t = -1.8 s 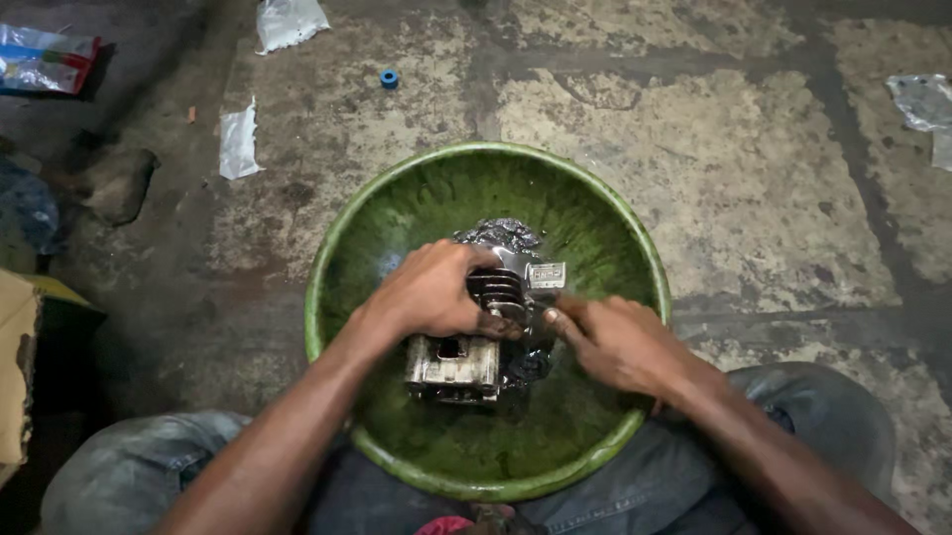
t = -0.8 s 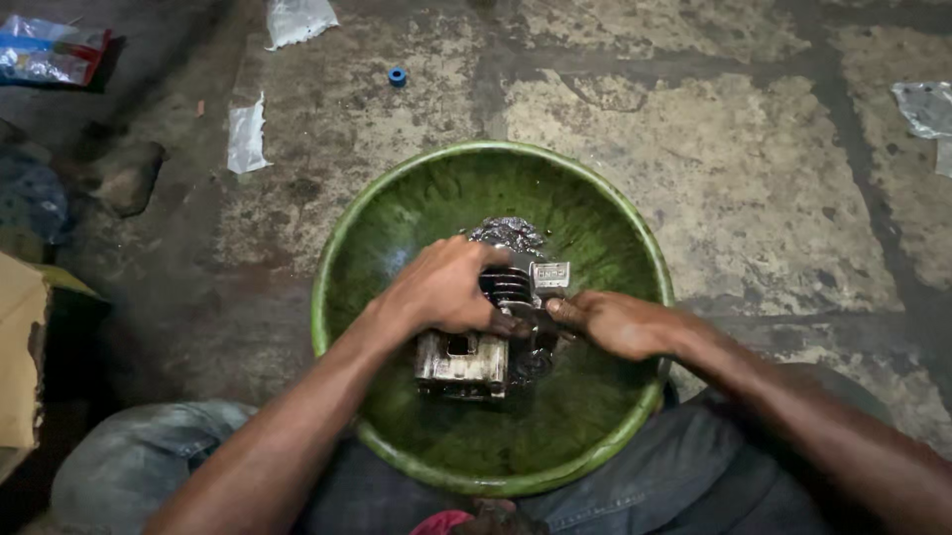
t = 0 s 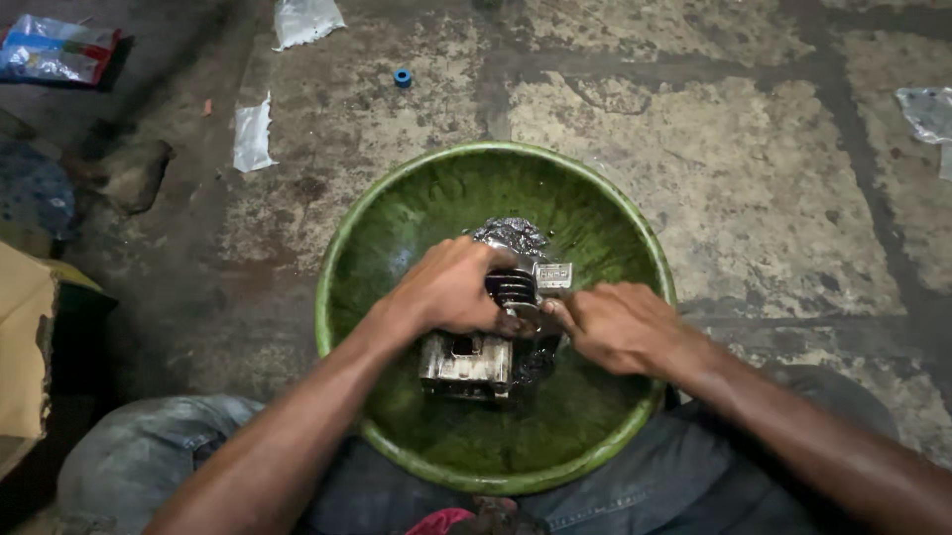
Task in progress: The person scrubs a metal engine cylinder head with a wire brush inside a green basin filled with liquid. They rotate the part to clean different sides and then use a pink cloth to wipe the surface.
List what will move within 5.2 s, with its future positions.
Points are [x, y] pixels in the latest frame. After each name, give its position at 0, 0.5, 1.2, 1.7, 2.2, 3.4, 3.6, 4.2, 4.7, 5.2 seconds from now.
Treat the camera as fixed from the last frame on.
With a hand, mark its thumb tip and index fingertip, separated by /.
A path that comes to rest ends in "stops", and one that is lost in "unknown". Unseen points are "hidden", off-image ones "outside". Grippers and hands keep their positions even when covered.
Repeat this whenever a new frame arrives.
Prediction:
metal engine cylinder head: [478, 336] [480, 335] [489, 312] [489, 309] [505, 309] [503, 318] stops
flat metal scraper blade: [541, 305] [540, 302] [546, 272] [533, 300] [551, 292] [555, 294] [552, 292] [549, 290] stops
left hand: [522, 332]/[521, 268] [522, 327]/[510, 264] [505, 259]/[439, 265] [516, 256]/[471, 211] [496, 260]/[452, 241] [512, 257]/[483, 231] [505, 256]/[488, 236] [508, 254]/[483, 232] [506, 254]/[483, 239] [500, 253]/[470, 231]
right hand: [554, 307]/[598, 337] [581, 318]/[568, 301] [568, 285]/[583, 267] [541, 325]/[528, 302] [566, 310]/[566, 288] [563, 310]/[556, 289] [561, 310]/[558, 297] [554, 302]/[558, 295] [554, 298]/[557, 290] [547, 299]/[551, 296]

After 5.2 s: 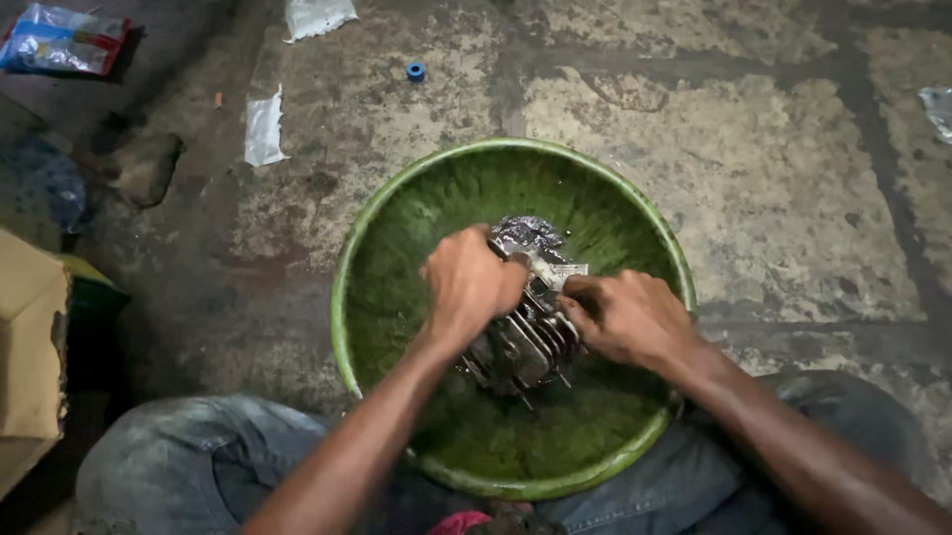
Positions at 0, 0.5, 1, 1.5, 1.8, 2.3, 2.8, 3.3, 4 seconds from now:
metal engine cylinder head: [524, 322] [523, 320] [522, 318] [522, 317] [521, 319] [511, 316] [517, 340] [513, 350] [517, 354]
flat metal scraper blade: [561, 293] [561, 290] [557, 296] [583, 277] [566, 277] [585, 272] [614, 185] [584, 268] [588, 266]
left hand: [516, 258]/[484, 233] [516, 257]/[475, 229] [508, 261]/[475, 231] [508, 264]/[472, 238] [511, 264]/[473, 235] [514, 280]/[489, 245] [520, 307]/[534, 283] [543, 367]/[515, 304] [534, 347]/[520, 293]
right hand: [565, 305]/[566, 301] [560, 298]/[562, 290] [555, 310]/[552, 298] [590, 277]/[591, 267] [578, 290]/[580, 275] [602, 280]/[600, 272] [651, 221]/[621, 233] [562, 319]/[576, 316] [564, 321]/[571, 318]

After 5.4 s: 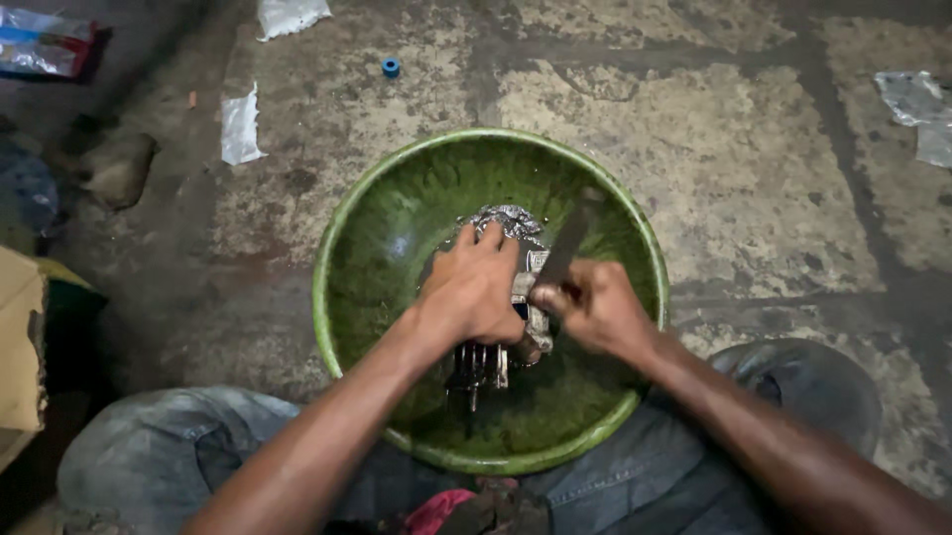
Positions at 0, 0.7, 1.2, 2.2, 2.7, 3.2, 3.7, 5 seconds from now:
metal engine cylinder head: [497, 330] [498, 330] [501, 330] [502, 322] [500, 317] [498, 321] [496, 320] [443, 320]
flat metal scraper blade: [564, 248] [578, 270] [580, 270] [576, 249] [555, 234] [557, 264] [552, 293] [560, 232]
left hand: [515, 333]/[500, 258] [517, 326]/[511, 259] [517, 326]/[526, 259] [517, 278]/[508, 232] [506, 230]/[502, 230] [520, 245]/[511, 238] [523, 254]/[512, 230] [417, 272]/[400, 255]
right hand: [541, 295]/[550, 288] [555, 294]/[587, 303] [558, 295]/[589, 301] [552, 282]/[557, 276] [524, 279]/[526, 268] [535, 303]/[536, 300] [538, 324]/[545, 326] [506, 275]/[537, 297]

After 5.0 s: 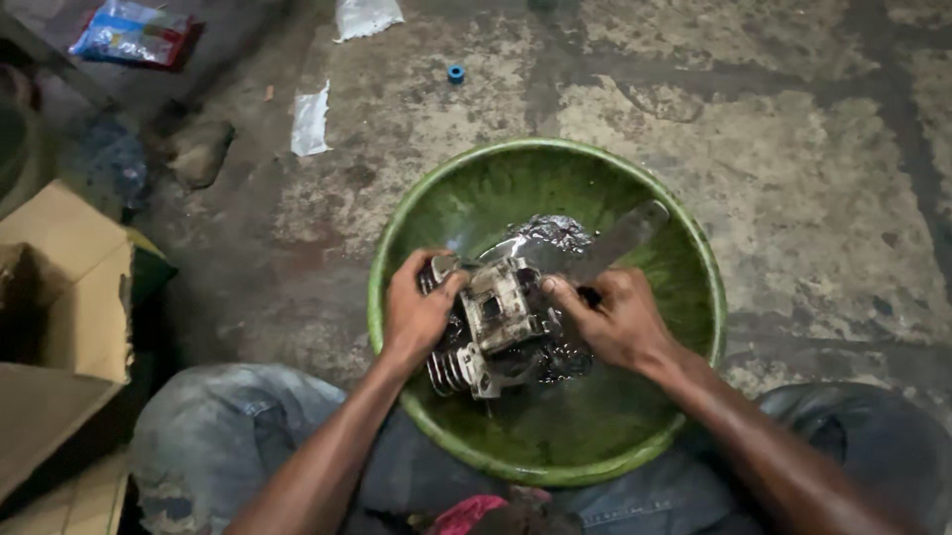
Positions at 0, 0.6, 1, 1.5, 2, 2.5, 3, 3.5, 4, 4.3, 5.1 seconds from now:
metal engine cylinder head: [485, 324] [514, 318] [512, 319] [515, 323] [526, 323] [527, 318] [525, 321] [507, 318] [501, 319] stops
flat metal scraper blade: [610, 248] [623, 217] [584, 221] [571, 212] [608, 232] [605, 256] [622, 243] [595, 277] [581, 279] [571, 283] [574, 285]
left hand: [463, 275]/[449, 257] [499, 247]/[511, 245] [509, 249]/[521, 246] [514, 256]/[523, 252] [509, 253]/[527, 251] [564, 237]/[540, 252] [521, 337]/[550, 268] [497, 318]/[548, 263] stops
right hand: [551, 286]/[580, 311] [568, 244]/[569, 248] [545, 257]/[557, 265] [539, 253]/[554, 261] [578, 269]/[590, 269] [601, 296]/[612, 299] [601, 264]/[627, 265] [565, 312]/[566, 320] [565, 306]/[575, 305] [557, 329]/[560, 314] [556, 333]/[557, 330]

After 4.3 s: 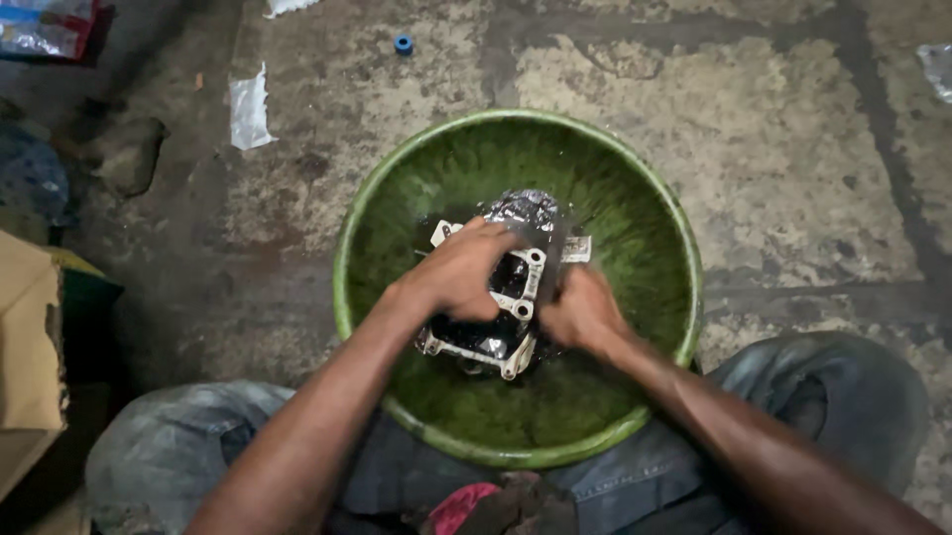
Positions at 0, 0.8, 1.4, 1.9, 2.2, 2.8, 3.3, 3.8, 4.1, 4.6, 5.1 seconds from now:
flat metal scraper blade: [553, 259] [556, 261] [600, 250] [584, 305] [572, 293] [563, 290] [555, 309] [549, 315] [549, 321] [556, 299] [554, 283]
left hand: [486, 303]/[523, 244] [488, 301]/[526, 246] [488, 297]/[527, 243] [490, 298]/[525, 246] [494, 296]/[526, 245] [492, 297]/[523, 252] [491, 302]/[524, 248] [500, 298]/[528, 244] stops
right hand: [543, 306]/[545, 292] [542, 310]/[542, 308] [580, 266]/[573, 252] [578, 277]/[580, 239] [596, 314]/[576, 281] [572, 295]/[592, 306] [574, 311]/[588, 319] [565, 323]/[579, 321] [580, 329]/[581, 330] [577, 322]/[584, 312] [580, 296]/[590, 292]

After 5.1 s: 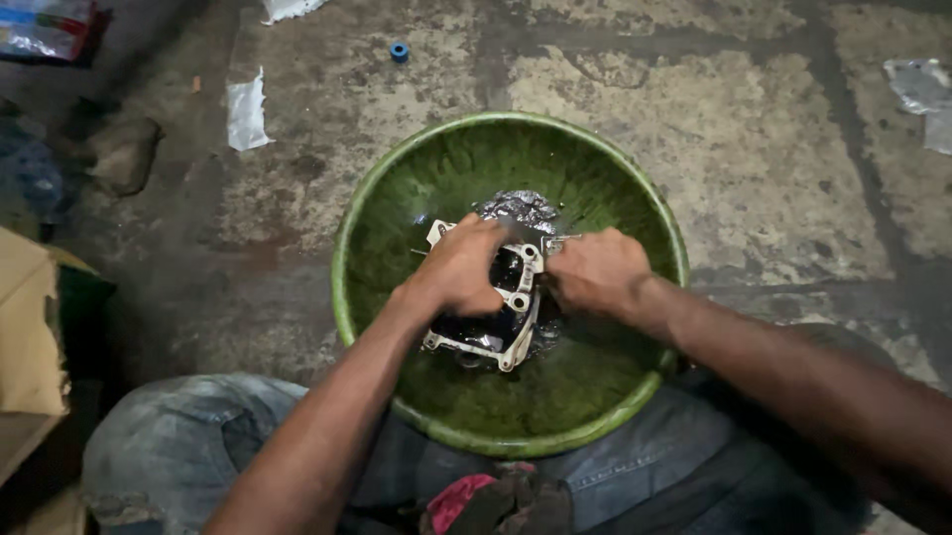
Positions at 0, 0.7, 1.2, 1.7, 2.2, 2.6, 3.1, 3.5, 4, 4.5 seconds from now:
flat metal scraper blade: [543, 275] [546, 325] [545, 267] [544, 263] [542, 274] [543, 267] [538, 265] [541, 274] [541, 278] [539, 285]
right hand: [568, 287]/[578, 284] [563, 324]/[579, 322] [546, 264]/[571, 277] [547, 257]/[564, 267] [545, 273]/[568, 281] [541, 263]/[563, 276] [533, 261]/[557, 278] [540, 273]/[565, 285] [541, 276]/[571, 286] [539, 281]/[569, 293]

